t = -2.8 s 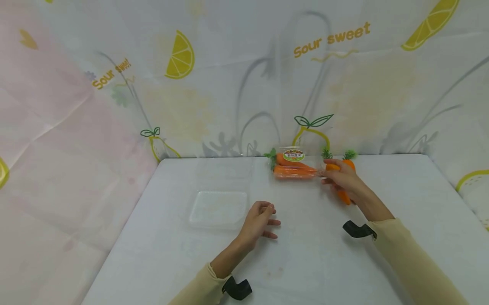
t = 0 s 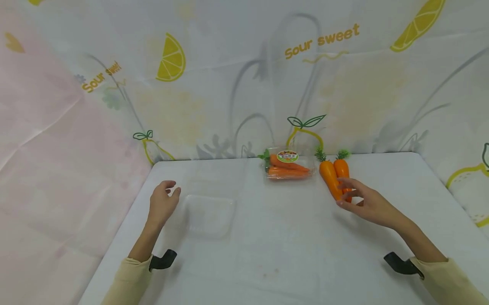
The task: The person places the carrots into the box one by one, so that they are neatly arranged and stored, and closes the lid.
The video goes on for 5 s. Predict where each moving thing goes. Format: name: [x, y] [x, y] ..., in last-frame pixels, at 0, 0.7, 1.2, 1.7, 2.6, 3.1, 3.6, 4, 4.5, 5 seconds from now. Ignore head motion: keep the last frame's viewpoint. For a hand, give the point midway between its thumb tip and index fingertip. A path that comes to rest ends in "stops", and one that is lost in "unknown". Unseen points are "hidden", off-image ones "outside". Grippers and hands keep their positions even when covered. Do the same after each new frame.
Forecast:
clear plastic clamshell box: [212, 202] [212, 202] [214, 205] [221, 225] [267, 249] [281, 246] [286, 246] stops
left hand: [172, 186] [171, 193] [174, 205] [173, 222] [220, 241] [233, 242] [240, 242] stops
right hand: [335, 194] [336, 197] [338, 197] [340, 197] [341, 199] [343, 198] [345, 195] [347, 183] [342, 170] [341, 173]

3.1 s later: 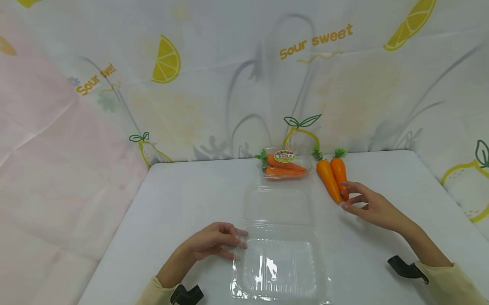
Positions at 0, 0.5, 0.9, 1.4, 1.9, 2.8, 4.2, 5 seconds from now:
dark orange toy carrot: [340, 175] [340, 175] [340, 175] [340, 175] [340, 176] [341, 177] [335, 197] [308, 230]
right hand: [340, 197] [341, 194] [344, 182] [339, 169] [337, 172] [340, 172] [332, 190] [302, 223]

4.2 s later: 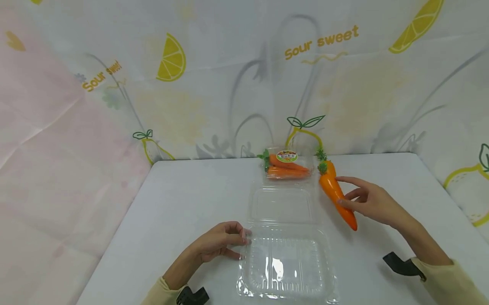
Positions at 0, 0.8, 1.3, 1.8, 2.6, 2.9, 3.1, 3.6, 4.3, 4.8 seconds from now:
dark orange toy carrot: [337, 197] [310, 230] [298, 249] [293, 262] [289, 275] stops
right hand: [335, 191] [304, 223] [289, 244] [282, 259] [280, 275] [281, 272] [285, 263] [294, 239] [312, 209] [320, 195]

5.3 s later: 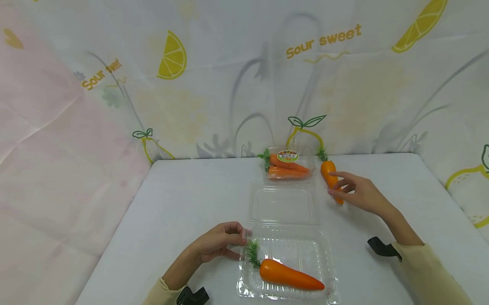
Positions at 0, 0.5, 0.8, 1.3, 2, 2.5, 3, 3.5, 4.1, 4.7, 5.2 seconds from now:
light orange toy carrot: [331, 179] [331, 179] [331, 180] [332, 180] [332, 182] [337, 185] [338, 186] [333, 193] [319, 212] [307, 232] [300, 244]
right hand: [329, 185] [332, 180] [333, 178] [331, 179] [330, 180] [336, 181] [338, 183] [332, 190] [317, 209] [302, 229] [292, 244]

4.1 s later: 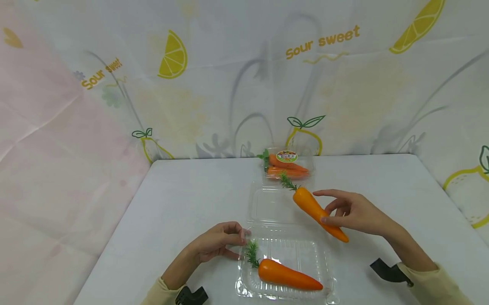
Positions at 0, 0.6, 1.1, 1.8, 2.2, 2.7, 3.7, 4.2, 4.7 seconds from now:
light orange toy carrot: [318, 212] [307, 230] [299, 242] [293, 253] stops
left hand: [239, 240] [239, 240] [239, 240] [240, 240] [240, 240] [241, 240] [243, 222] [242, 227] [242, 226]
right hand: [316, 209] [301, 228] [291, 244] [285, 256] [282, 255] [295, 234] [312, 227] [314, 233] [316, 233]

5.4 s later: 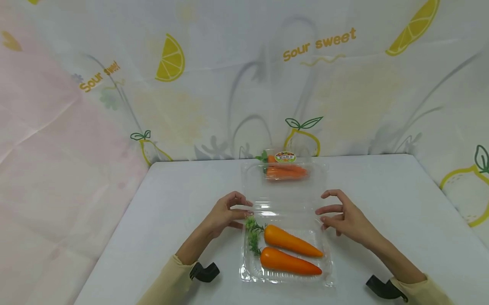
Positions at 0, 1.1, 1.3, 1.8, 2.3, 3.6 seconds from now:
clear plastic clamshell box: [285, 227] [286, 239] [286, 239] [286, 239] [285, 238] [285, 230]
left hand: [243, 209] [238, 222] [238, 234] [241, 253] [240, 261] [243, 251]
right hand: [318, 209] [325, 217] [327, 227] [331, 268] [326, 275] [327, 264]

